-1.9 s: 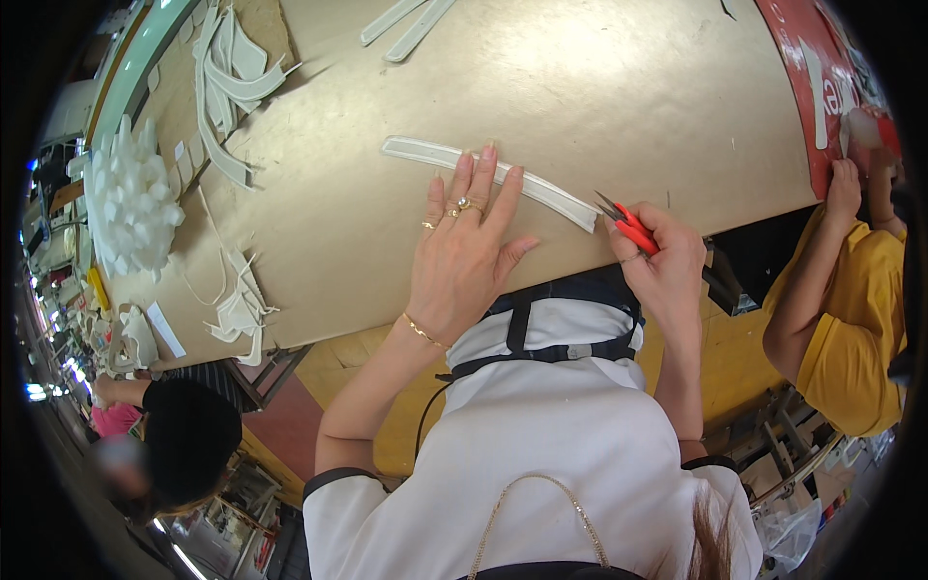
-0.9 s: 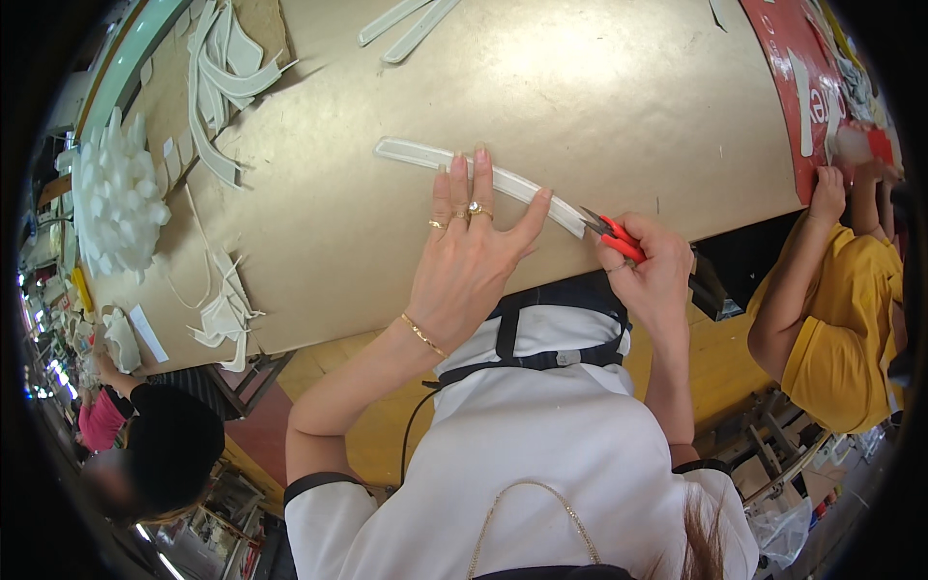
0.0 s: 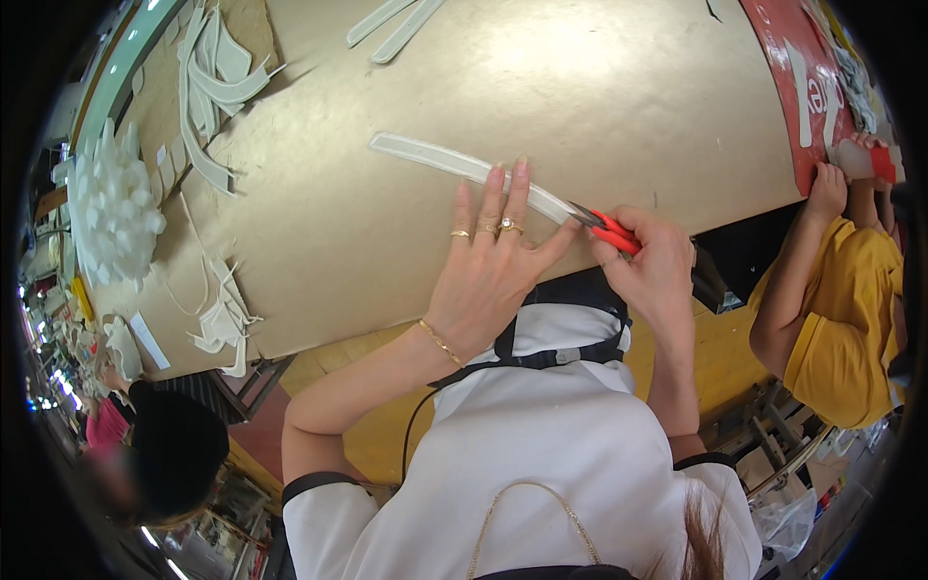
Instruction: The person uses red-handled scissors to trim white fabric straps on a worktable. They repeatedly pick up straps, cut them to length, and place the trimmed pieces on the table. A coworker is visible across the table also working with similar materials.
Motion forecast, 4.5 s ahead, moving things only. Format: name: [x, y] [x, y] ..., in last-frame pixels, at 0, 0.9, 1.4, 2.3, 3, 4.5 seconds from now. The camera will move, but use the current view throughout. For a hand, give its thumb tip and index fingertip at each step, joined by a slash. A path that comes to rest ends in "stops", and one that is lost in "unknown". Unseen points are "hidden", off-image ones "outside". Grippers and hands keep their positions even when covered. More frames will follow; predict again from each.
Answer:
red-handled thread snips: [608, 231] [721, 110] [594, 158] [570, 150] [582, 161] [577, 107]
white fabric strap: [480, 170] [440, 229] [513, 144] [488, 148] [509, 149] [515, 119]
thin white tape strip: hidden [630, 144] [650, 61] [658, 89] [634, 58] [641, 74]
left hand: [524, 248]/[567, 216] [555, 192]/[537, 186] [513, 128]/[508, 128] [512, 136]/[515, 135] [519, 125]/[523, 130] [513, 110]/[512, 114]
right hand: [599, 236]/[610, 233] [696, 101]/[711, 122] [574, 147]/[583, 132] [536, 141]/[547, 125] [557, 152]/[565, 127] [582, 117]/[575, 104]

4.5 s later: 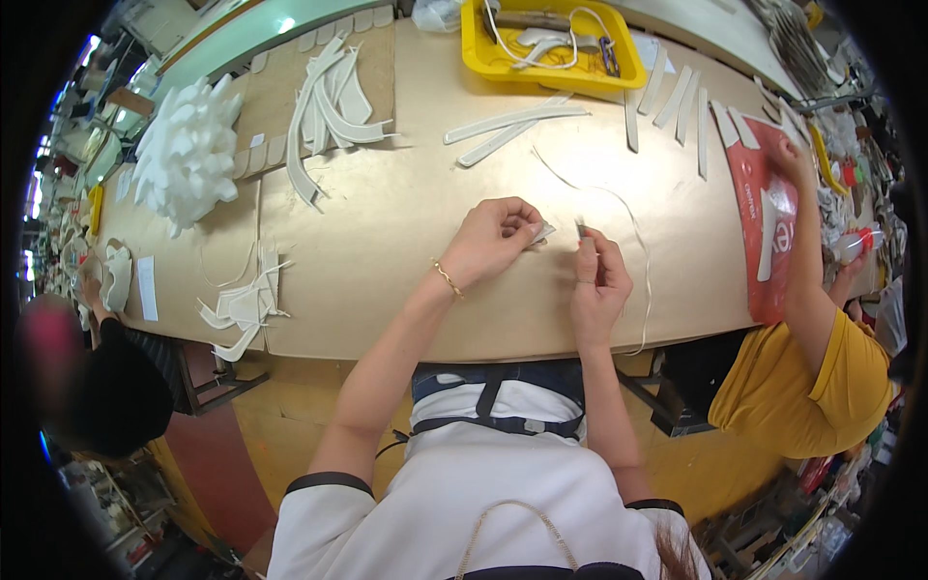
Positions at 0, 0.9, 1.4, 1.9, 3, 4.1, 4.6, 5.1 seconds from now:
red-handled thread snips: [583, 235] [535, 161] [654, 286] [812, 424] hidden [689, 214] [685, 219] [696, 241]
white fabric strap: [536, 235] [473, 123] [507, 118] stops
white fabric strap: [631, 119] [631, 119] [627, 120] [619, 202] [642, 155] [617, 242] stops
thin white tape strip: [632, 217] [628, 247] [649, 346] [744, 378] [683, 354] [665, 257] [653, 265] hidden
left hand: [539, 227]/[537, 230] [528, 58]/[524, 62] [601, 153]/[616, 143] [617, 278]/[626, 265] [685, 224]/[668, 182] [568, 324]/[565, 318] [510, 332]/[506, 326] [484, 311]/[479, 307]
right hand: [584, 242]/[582, 233] [538, 173]/[551, 159] [640, 289]/[639, 286] [793, 435]/[799, 412] [758, 250]/[766, 232] [667, 211]/[663, 199] [661, 213]/[660, 206] [644, 183]/[646, 180]

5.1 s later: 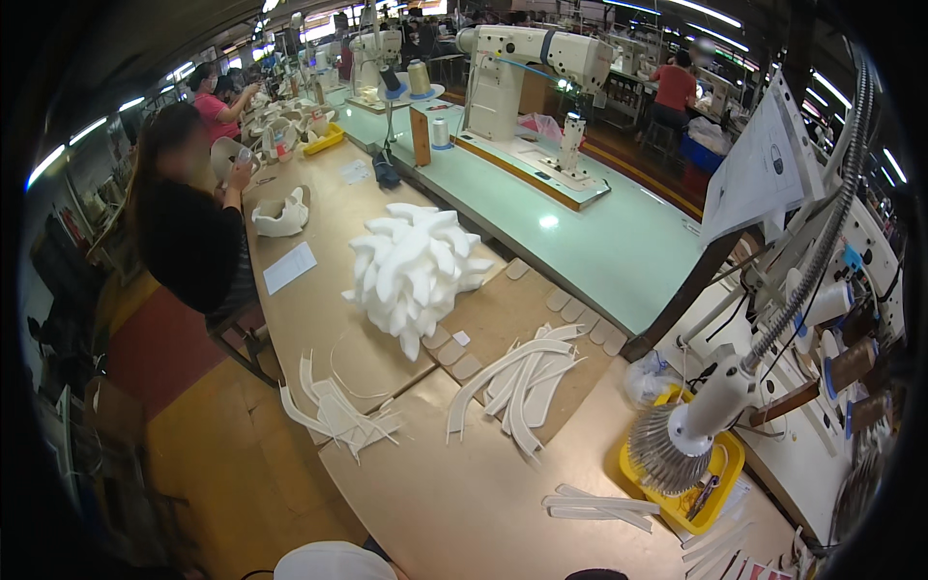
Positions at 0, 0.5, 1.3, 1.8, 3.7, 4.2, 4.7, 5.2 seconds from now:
thin white tape strip: hidden hidden outside hidden [514, 574] stops
left hand: [462, 562]/[461, 555] [452, 577]/[452, 565] [620, 555]/[632, 537] [524, 575]/[537, 558] [488, 576]/[507, 570] stops
right hand: outside/[645, 577] outside outside outside outside stops

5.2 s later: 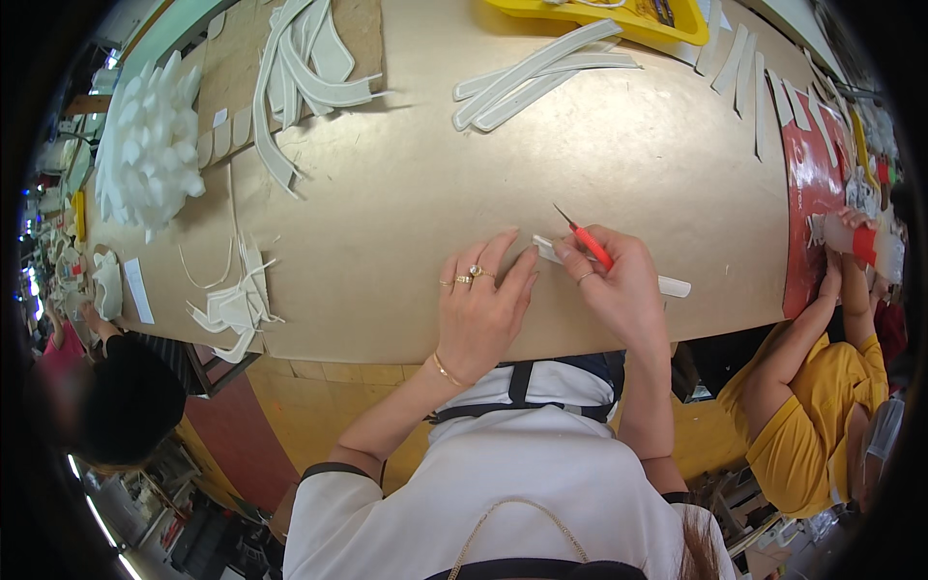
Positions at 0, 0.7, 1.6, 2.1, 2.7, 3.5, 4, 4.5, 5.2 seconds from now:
red-handled thread snips: [587, 242] [583, 240] [602, 254] [596, 252] [590, 257] [623, 275] [679, 296] [676, 295] [657, 294]
white fabric strap: [666, 286] [665, 286] [567, 258] [567, 258] [676, 290] [589, 268] [605, 274] [600, 276] [587, 276]
thin white tape strip: [547, 246] [547, 246] [558, 249] [556, 249] [564, 253] [576, 258] [612, 275] [611, 278] hidden
left hand: [526, 277]/[531, 250] [527, 277]/[528, 242] [522, 277]/[529, 238] [521, 276]/[525, 241] [552, 298]/[554, 244] [554, 312]/[564, 263] [565, 301]/[549, 243] [560, 305]/[561, 250] [545, 314]/[571, 271]
right hand: [565, 249]/[572, 253] [563, 243]/[572, 254] [586, 255]/[600, 268] [582, 254]/[596, 265] [585, 263]/[593, 266] [609, 275]/[618, 282] [659, 292]/[668, 307] [657, 298]/[660, 302] [645, 299]/[649, 276]

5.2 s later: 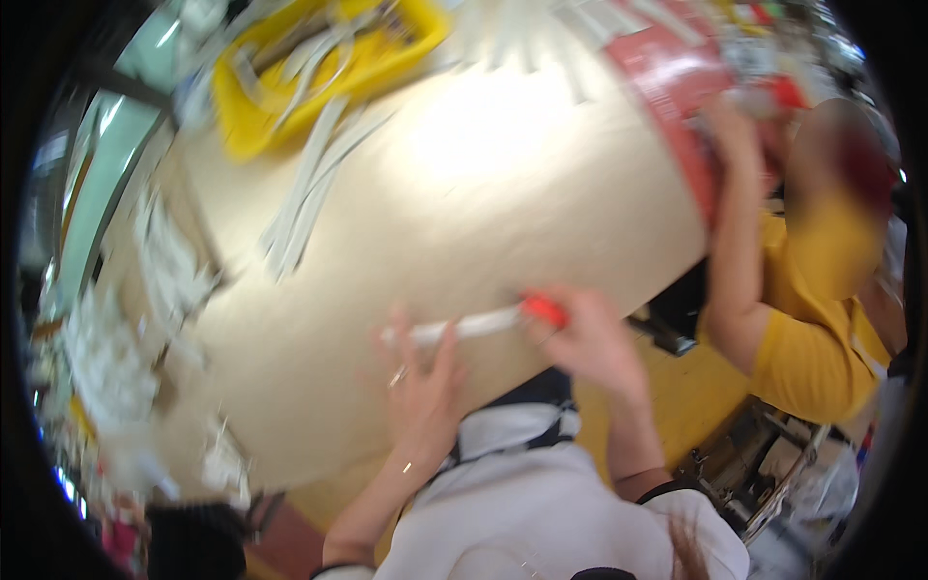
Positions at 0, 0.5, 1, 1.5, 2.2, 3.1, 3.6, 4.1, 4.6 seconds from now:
red-handled thread snips: [541, 307] [507, 314] [512, 331] [512, 326] [535, 326] [538, 319] [535, 320] [534, 318] [581, 307]
white fabric strap: [464, 326] [462, 333] [429, 337] [427, 340] [432, 337] stops
thin white tape strip: hidden hidden [468, 332] [457, 332] [468, 332] [469, 330] [476, 329] [488, 326] [539, 318]
left hand: [450, 374]/[449, 328] [414, 345]/[425, 322] [453, 379]/[413, 334] [456, 379]/[415, 334] [456, 380]/[424, 336] [460, 378]/[412, 332] [479, 385]/[440, 332] [498, 384]/[461, 328] [514, 400]/[463, 329]
right hand: [527, 321]/[528, 293] [501, 328]/[518, 319] [488, 340]/[505, 336] [487, 336]/[503, 341] [514, 329]/[539, 336] [522, 325]/[541, 332] [523, 326]/[546, 336] [521, 323]/[543, 330] [558, 318]/[570, 321]

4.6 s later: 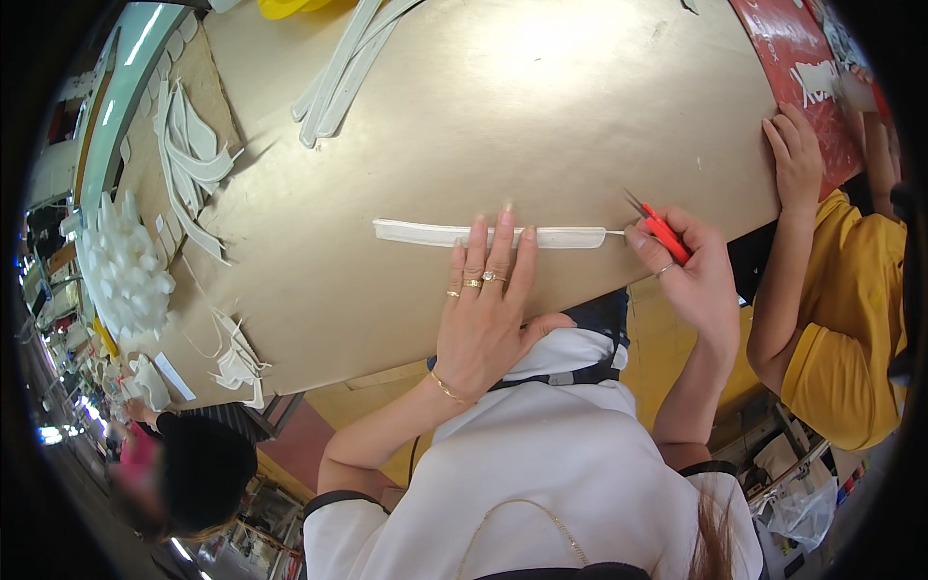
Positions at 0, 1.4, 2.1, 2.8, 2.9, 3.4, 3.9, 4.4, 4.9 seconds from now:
red-handled thread snips: [661, 231] [678, 223] [646, 233] [667, 206] [668, 207] [674, 215] [675, 240] [664, 233] [674, 230]
left hand: [569, 322]/[525, 229] [585, 323]/[570, 226] [583, 257]/[572, 236] [574, 229]/[571, 224] [574, 229]/[570, 224] [573, 241]/[571, 220] [585, 283]/[560, 225] stops
right hand: [635, 236]/[645, 243] [639, 234]/[645, 241] [612, 245]/[624, 251] [626, 211]/[630, 223] [625, 211]/[629, 224] [632, 220]/[636, 230] [638, 241]/[649, 246] [638, 234]/[657, 251] [645, 236]/[661, 235]

